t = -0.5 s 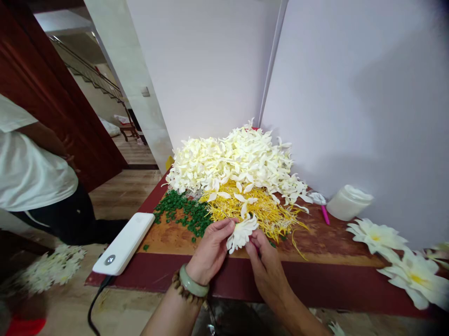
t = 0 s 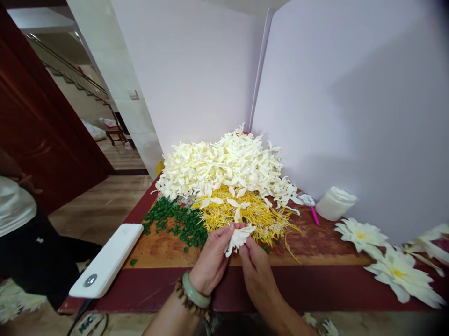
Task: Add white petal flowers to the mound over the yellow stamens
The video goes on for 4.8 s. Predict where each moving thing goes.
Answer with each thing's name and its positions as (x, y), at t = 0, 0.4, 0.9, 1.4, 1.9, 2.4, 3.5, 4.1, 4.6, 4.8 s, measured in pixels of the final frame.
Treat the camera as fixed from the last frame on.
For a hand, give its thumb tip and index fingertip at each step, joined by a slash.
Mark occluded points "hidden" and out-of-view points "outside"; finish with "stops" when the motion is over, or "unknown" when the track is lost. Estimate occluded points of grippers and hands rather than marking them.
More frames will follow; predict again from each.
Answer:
white layered petal flower: (239, 238) (235, 232) (240, 241) (228, 216) (293, 297) hidden hidden hidden hidden hidden
pink-handled needle tool: hidden hidden hidden (244, 261) (301, 279) hidden (311, 247) (293, 233) (296, 239) (299, 236)
yellow stamen sprig: hidden hidden hidden hidden hidden hidden hidden (256, 243) (269, 234) (273, 236)
left hand: (235, 226)/(244, 224) (228, 222)/(238, 218) (233, 229)/(242, 228) (225, 218)/(228, 211) (292, 281)/(307, 288) (267, 270)/(270, 276) (249, 230)/(250, 234) (250, 232)/(251, 237) (279, 239)/(268, 231) (275, 236)/(265, 234)
right hand: (240, 243)/(233, 239) (235, 234)/(240, 247) (234, 239)/(236, 253) (249, 265)/(242, 273) (313, 292)/(299, 293) unknown

